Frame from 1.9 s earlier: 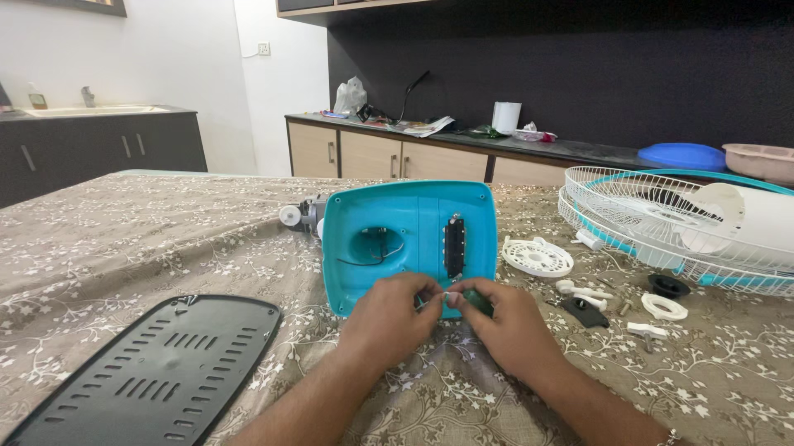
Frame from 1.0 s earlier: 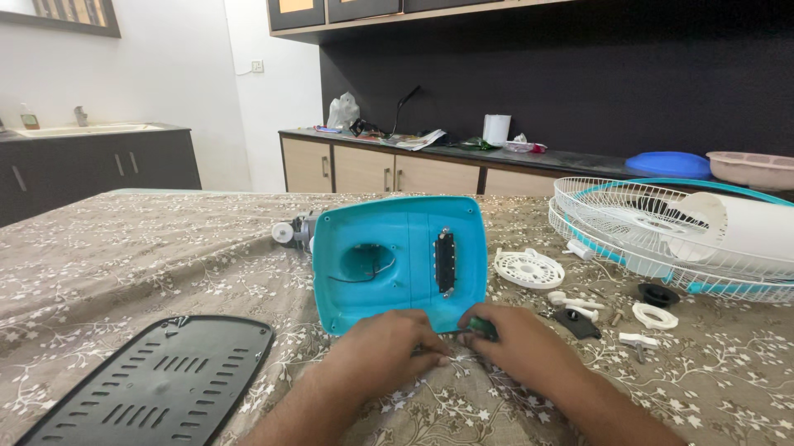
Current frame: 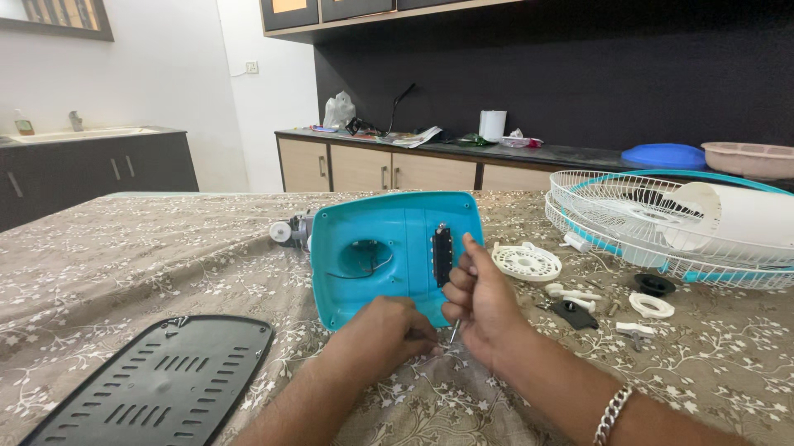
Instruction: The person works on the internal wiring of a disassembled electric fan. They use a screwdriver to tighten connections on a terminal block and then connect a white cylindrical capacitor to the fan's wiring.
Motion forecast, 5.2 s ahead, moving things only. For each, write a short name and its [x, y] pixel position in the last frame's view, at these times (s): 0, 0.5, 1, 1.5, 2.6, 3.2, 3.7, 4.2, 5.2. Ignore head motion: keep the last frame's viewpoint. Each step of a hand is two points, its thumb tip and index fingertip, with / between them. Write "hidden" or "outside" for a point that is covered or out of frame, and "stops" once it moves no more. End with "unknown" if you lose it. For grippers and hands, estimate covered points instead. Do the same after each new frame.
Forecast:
green-handled screwdriver: [464, 304] [454, 310] [458, 304] [464, 282] [457, 289] [447, 291] [439, 296] [450, 279] [483, 281]
small dark component with white wire leads: [426, 337] [423, 339] [421, 341] [419, 339] [416, 342] [414, 341] [410, 334] [405, 327] [407, 326]
left hand: [431, 353]/[433, 345] [429, 352]/[427, 345] [418, 350]/[429, 349] [413, 345]/[427, 348] [418, 348]/[427, 348] [423, 357]/[426, 349] [394, 329]/[394, 325] [414, 330]/[417, 324] [411, 337]/[421, 327]
right hand: [471, 237]/[475, 271] [459, 251]/[466, 282] [461, 248]/[469, 285] [471, 250]/[470, 291] [457, 255]/[463, 297] [442, 255]/[454, 299] [431, 267]/[445, 306] [432, 274]/[444, 291] [454, 294]/[470, 273]

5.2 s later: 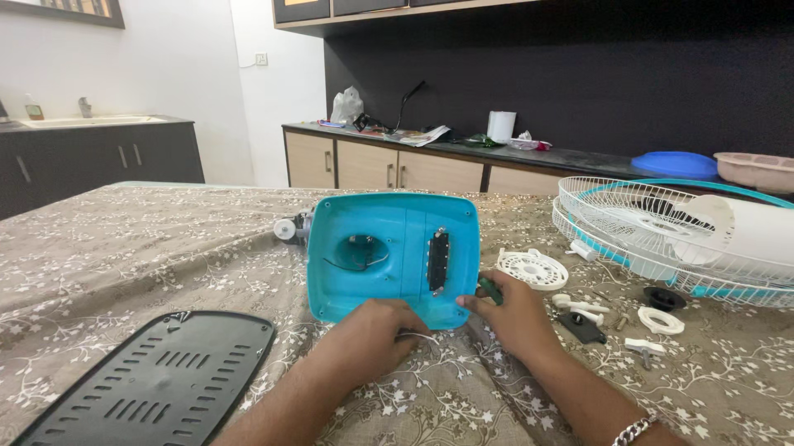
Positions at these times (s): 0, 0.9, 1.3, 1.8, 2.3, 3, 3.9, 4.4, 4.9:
green-handled screwdriver: [490, 290] [464, 313] stops
small dark component with white wire leads: [412, 333] [418, 312] [417, 310] [421, 312] [427, 315] [427, 312] [424, 307] [420, 315] [417, 313]
left hand: [416, 345]/[426, 334] [426, 315]/[427, 305] [427, 312]/[424, 304] [426, 317]/[426, 285] [428, 313]/[431, 309] [427, 310]/[430, 308] [423, 308]/[427, 306] [427, 317]/[434, 311] [425, 317]/[428, 308]
right hand: [459, 302]/[477, 281] [443, 318]/[445, 313] [442, 316]/[443, 312] [449, 319]/[445, 307] [446, 321]/[450, 311] [447, 324]/[449, 310] [444, 312]/[447, 303] [446, 312]/[446, 307] [449, 313]/[452, 317]

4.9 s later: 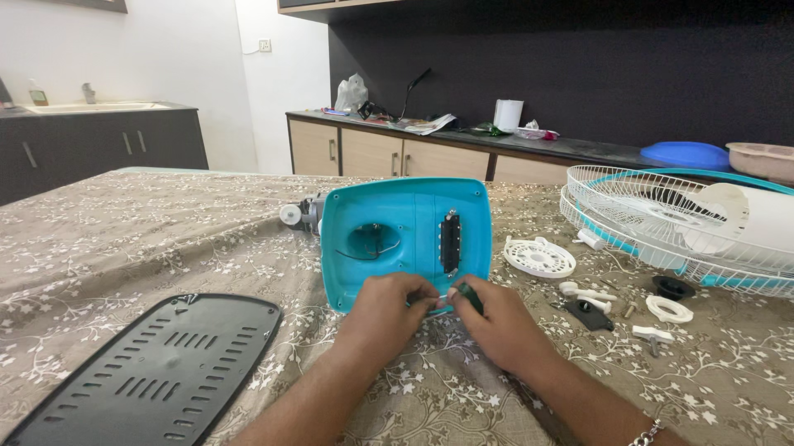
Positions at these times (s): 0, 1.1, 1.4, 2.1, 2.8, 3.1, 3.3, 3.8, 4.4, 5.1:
green-handled screwdriver: [471, 297] [476, 298] [474, 296] [477, 297] [477, 298] [499, 289] [509, 293] [514, 287] [515, 281] [487, 283]
small dark component with white wire leads: [422, 297] [426, 295] [429, 293] [430, 290] [426, 291] [421, 291] [421, 302] [431, 316] stops
left hand: [430, 301]/[434, 293] [436, 297]/[434, 293] [436, 293]/[432, 291] [435, 295]/[435, 290] [438, 299]/[429, 292] [439, 294]/[431, 288] [436, 308]/[431, 303] [420, 327]/[451, 306] [427, 331]/[442, 315] [423, 329]/[448, 299]
right hand: [454, 298]/[457, 302] [452, 301]/[454, 292] [453, 296]/[453, 291] [451, 295]/[453, 287] [449, 298]/[449, 290] [475, 278]/[465, 263] [522, 253]/[490, 262] [540, 242]/[507, 274] [496, 257]/[504, 287] [489, 246]/[483, 285]

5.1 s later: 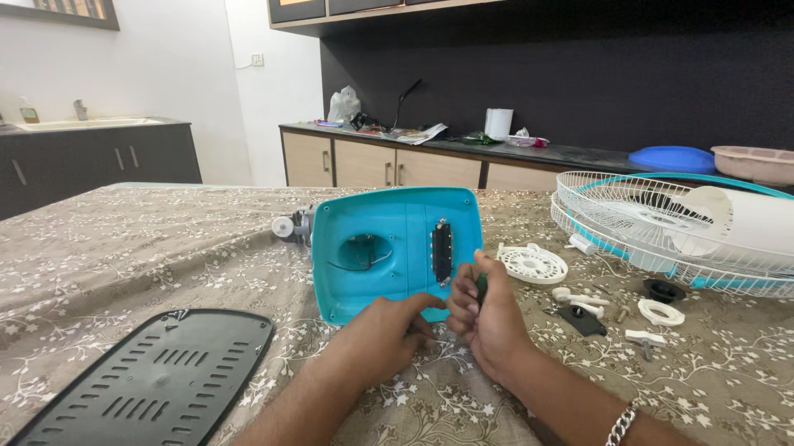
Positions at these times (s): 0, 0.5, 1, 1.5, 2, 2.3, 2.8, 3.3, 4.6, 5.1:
green-handled screwdriver: [480, 291] [465, 288] [463, 293] [464, 291] [462, 291] [459, 291] [475, 288] [477, 286] [466, 290] [457, 290]
left hand: [418, 340]/[442, 308] [424, 344]/[432, 302] [417, 345]/[431, 302] [419, 345]/[432, 307] [419, 343]/[431, 310] [420, 343]/[427, 314] [422, 345]/[435, 307] [421, 345]/[436, 299] [416, 346]/[431, 294] [420, 342]/[423, 304]
right hand: [481, 254]/[476, 294] [469, 252]/[464, 291] [465, 253]/[464, 296] [472, 249]/[465, 294] [470, 250]/[464, 296] [464, 251]/[461, 296] [477, 257]/[475, 294] [480, 252]/[478, 289] [468, 258]/[465, 296] [446, 264]/[451, 302]

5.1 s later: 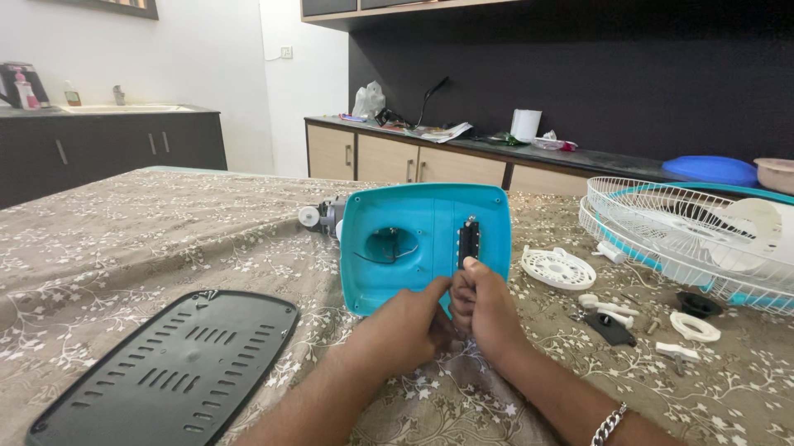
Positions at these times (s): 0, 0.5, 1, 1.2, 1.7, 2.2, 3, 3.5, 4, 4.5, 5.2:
green-handled screwdriver: [482, 287] [473, 287] [492, 301] [542, 273] [480, 307] [482, 303] [477, 301] [477, 303] [482, 300] stops
small dark component with white wire leads: [442, 328] [441, 325] [439, 322] [438, 303] [433, 299] stops
left hand: [442, 336]/[447, 298] [439, 344]/[434, 300] [445, 331]/[447, 286] [448, 311]/[435, 269] [443, 302]/[425, 262] [440, 296]/[421, 264] [444, 293]/[444, 285] [441, 290]/[441, 286] [441, 292]/[440, 287] [443, 296]/[442, 290] [446, 298]/[439, 296]
right hand: [472, 260]/[475, 298] [467, 258]/[477, 298] [498, 264]/[486, 302] [517, 254]/[509, 267] [461, 312]/[456, 296] [459, 305]/[458, 294] [458, 298]/[460, 292] [453, 298]/[459, 294] [454, 300]/[455, 279] [457, 300]/[458, 292] [458, 305]/[455, 288]

